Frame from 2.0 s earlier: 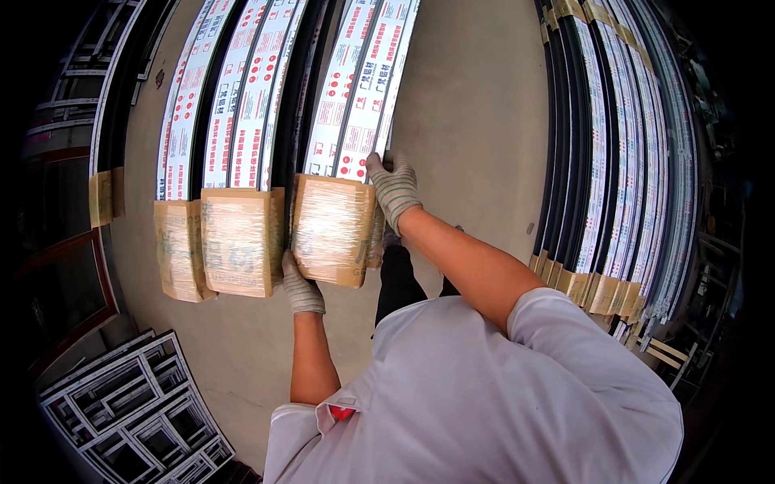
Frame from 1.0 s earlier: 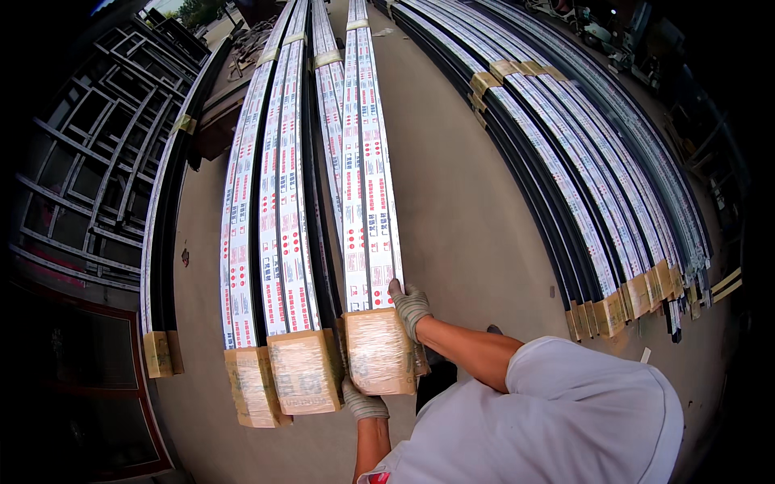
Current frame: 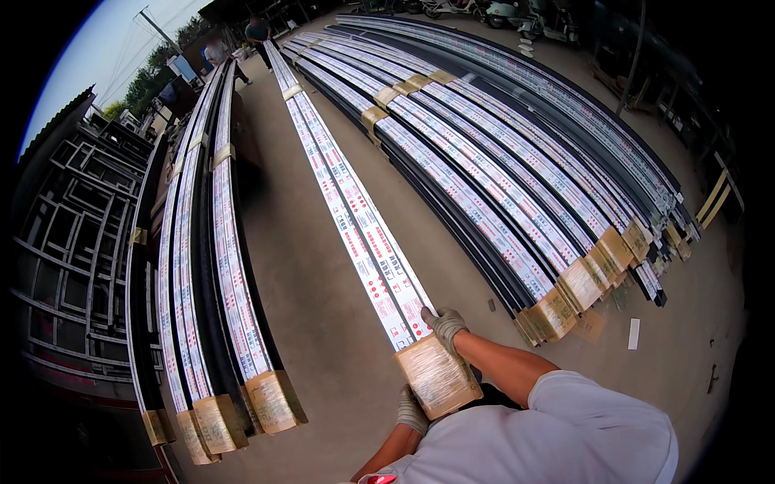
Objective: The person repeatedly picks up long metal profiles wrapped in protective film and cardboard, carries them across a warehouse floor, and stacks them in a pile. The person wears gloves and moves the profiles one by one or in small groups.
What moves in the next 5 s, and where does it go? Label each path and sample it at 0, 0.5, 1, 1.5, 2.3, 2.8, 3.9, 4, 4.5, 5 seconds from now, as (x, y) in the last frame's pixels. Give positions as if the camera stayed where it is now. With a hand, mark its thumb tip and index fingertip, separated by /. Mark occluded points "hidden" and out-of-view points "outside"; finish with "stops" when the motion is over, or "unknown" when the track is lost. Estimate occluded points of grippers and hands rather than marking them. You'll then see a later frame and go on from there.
white film-wrapped profile bundle with cardboard end: (351, 218) (410, 205) (464, 219) (474, 214) (499, 242) (505, 249) (463, 210) (463, 206) (443, 176) (443, 176)
left hand: (409, 384)/(427, 379) (475, 357)/(488, 353) (519, 325)/(533, 324) (535, 312)/(547, 313) (541, 309)/(538, 327) (533, 309)/(529, 320) (501, 314)/(499, 326) (497, 322)/(495, 333) (495, 339)/(493, 349) (373, 342)/(375, 348)
right hand: (421, 311)/(429, 320) (481, 301)/(486, 306) (523, 271)/(530, 275) (538, 267)/(544, 270) (574, 301)/(578, 290) (544, 321)/(549, 320) (558, 320)/(550, 319) (558, 323)/(549, 323) (562, 329)/(555, 332) (478, 324)/(478, 327)

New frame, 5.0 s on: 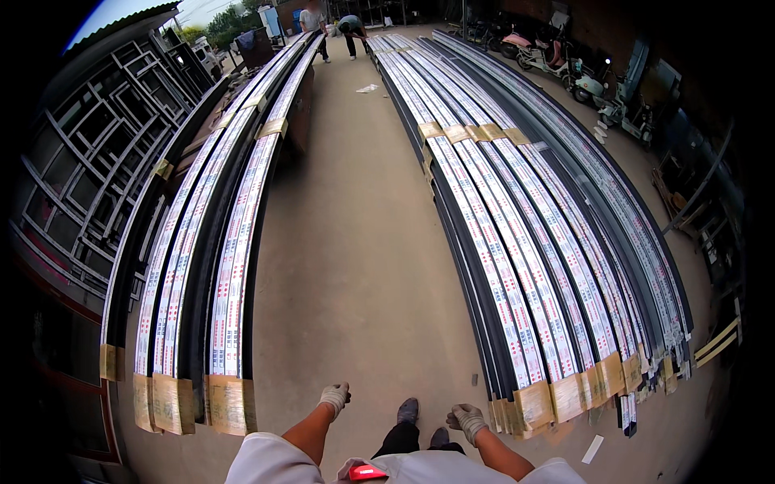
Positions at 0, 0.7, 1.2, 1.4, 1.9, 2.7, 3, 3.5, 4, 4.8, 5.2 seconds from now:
white film-wrapped profile bundle with cardboard end: (239, 242) (239, 242) (239, 242) (252, 284) (259, 286) (269, 253) stops
left hand: (349, 383)/(349, 388) (305, 455)/(312, 458) (224, 427)/(241, 431) (224, 419)/(238, 417) (227, 420)/(232, 411) (257, 422)/(269, 415) (257, 412)/(273, 413) (261, 406)/(268, 409) (257, 402)/(272, 407) (258, 399)/(275, 405) (260, 397)/(278, 405)
right hand: (456, 407)/(454, 408) (487, 430)/(488, 432) (402, 407)/(404, 408) (315, 402)/(324, 402) (248, 402)/(267, 405) (274, 402)/(288, 404) (274, 403)/(289, 405) (277, 402)/(289, 407) (274, 401)/(285, 405) (269, 400)/(277, 404) (272, 399)/(278, 403)

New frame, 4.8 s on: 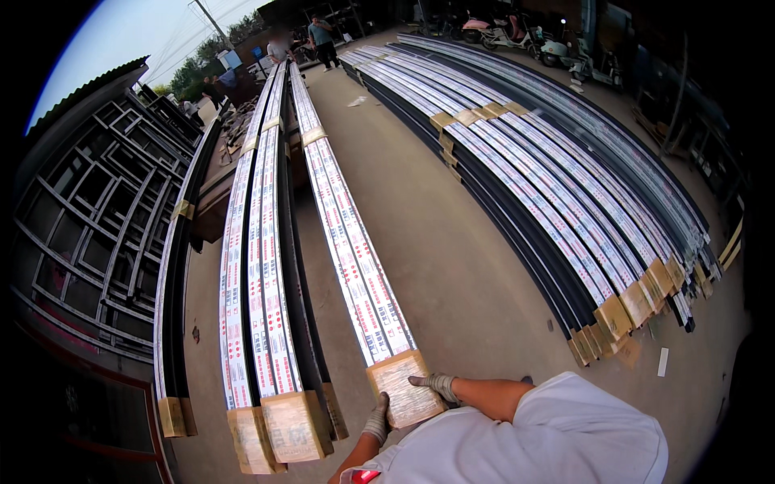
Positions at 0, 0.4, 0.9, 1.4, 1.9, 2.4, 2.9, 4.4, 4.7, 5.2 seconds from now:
white film-wrapped profile bundle with cardboard end: (351, 248) (353, 245) (353, 243) (344, 250) (370, 246) (410, 233) (489, 228) (603, 200) (596, 176) (596, 176)
left hand: (382, 394)/(395, 398) (384, 392)/(398, 397) (384, 391)/(397, 395) (367, 396)/(382, 399) (397, 394)/(407, 399) (447, 385)/(449, 390) (553, 348)/(556, 360) (673, 269)/(671, 286) (635, 322)/(628, 336) (601, 339)/(593, 349)
right hand: (409, 380)/(411, 387) (410, 379)/(411, 386) (410, 378)/(412, 388) (394, 387)/(397, 394) (423, 384)/(428, 392) (480, 374)/(478, 381) (576, 337)/(572, 342) (682, 243)/(684, 244) (669, 296)/(669, 296) (647, 385)/(647, 388)

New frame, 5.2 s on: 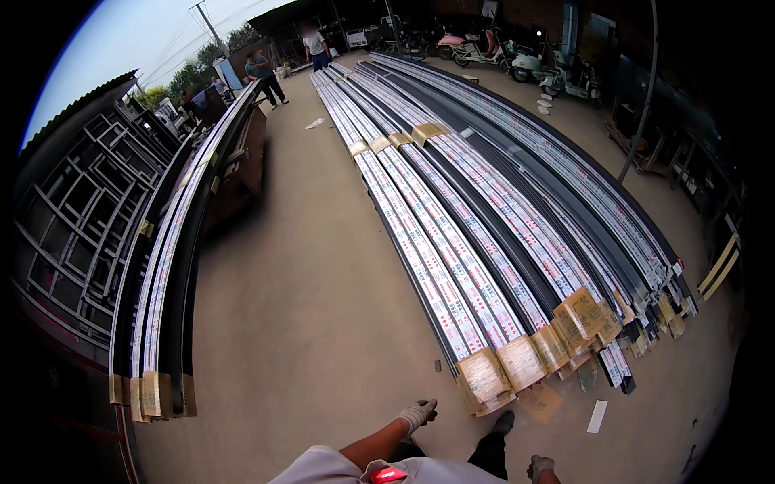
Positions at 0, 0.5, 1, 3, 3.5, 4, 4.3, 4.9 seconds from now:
white film-wrapped profile bundle with cardboard end: (161, 272) (161, 272) (161, 272) (174, 287) (184, 285) (189, 278) (205, 274) (282, 253)
left hand: (434, 400)/(432, 407) (289, 444)/(293, 448) (271, 469)/(285, 470) (156, 416)/(155, 414) (164, 385)/(166, 388) (157, 376)/(165, 381) (173, 373)/(190, 378) (271, 373)/(291, 379)
right hand: (530, 457)/(530, 460) (407, 385)/(412, 387) (349, 361)/(356, 362) (166, 379)/(181, 392) (168, 379)/(182, 387) (166, 375)/(178, 383) (185, 374)/(195, 381) (292, 371)/(301, 382)

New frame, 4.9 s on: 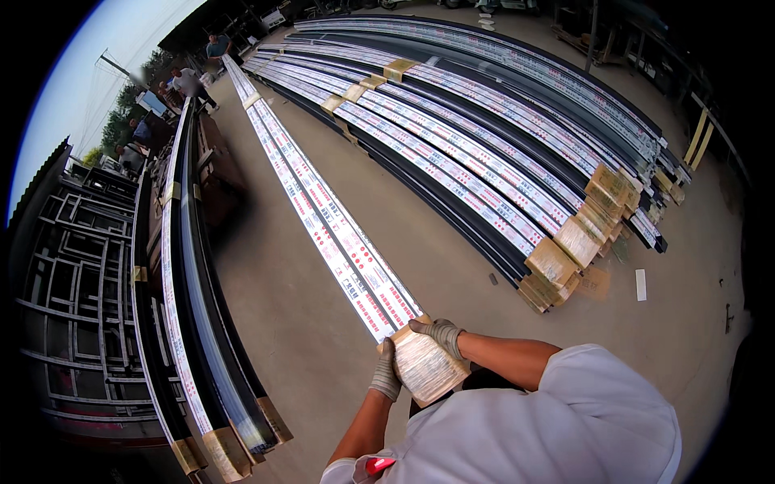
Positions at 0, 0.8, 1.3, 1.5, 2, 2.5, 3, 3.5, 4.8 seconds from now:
white film-wrapped profile bundle with cardboard end: (321, 218) (462, 177) (520, 149) (522, 141) (435, 129) stops
white film-wrapped profile bundle with cardboard end: (173, 315) (173, 315) (173, 315) (173, 315) (173, 315) (173, 315) (173, 315) (173, 315) (182, 338)
left hand: (386, 339)/(401, 337) (536, 255)/(538, 263) (581, 219)/(582, 237) (587, 245)/(584, 258) (552, 291)/(547, 302) (433, 423)/(436, 424) (422, 470)/(432, 463) outside (222, 462)/(239, 457)
right hand: (409, 324)/(415, 334) (551, 243)/(548, 251) (596, 208)/(597, 198) (611, 233)/(611, 232) (626, 286)/(629, 290) (518, 296)/(520, 297) (467, 308)/(472, 310) (316, 353)/(322, 352) (231, 454)/(251, 452)

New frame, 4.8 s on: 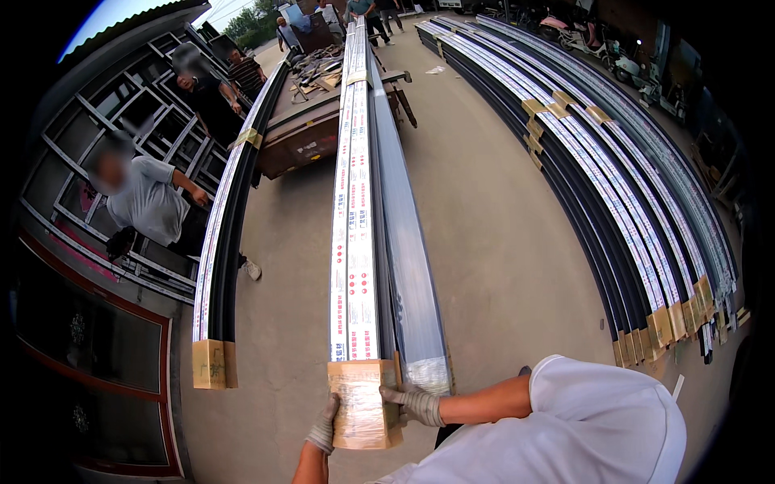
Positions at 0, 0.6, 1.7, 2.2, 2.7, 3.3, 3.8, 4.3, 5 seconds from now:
white film-wrapped profile bundle with cardboard end: (356, 218) (364, 226) (407, 207) (441, 213) (451, 174) stops
grey plastic-wrapped profile bundle: (403, 230) (403, 230) (403, 230) (403, 230) (403, 230) (403, 230) (403, 230) (403, 230) (244, 227)
left hand: (335, 395)/(349, 395) (330, 394)/(349, 388) (362, 383)/(391, 400) (385, 385)/(414, 396) (406, 415)/(410, 419) (322, 370)/(337, 373) (272, 370)/(279, 375) (248, 354)/(257, 357) (226, 321)/(237, 316)
right hand: (382, 390)/(383, 394) (366, 394)/(381, 385) (379, 387)/(424, 392) (400, 395)/(443, 399) (434, 463)/(451, 463) (407, 433)/(412, 436) (317, 329)/(322, 334) (327, 279)/(333, 282) (237, 288)/(249, 291)

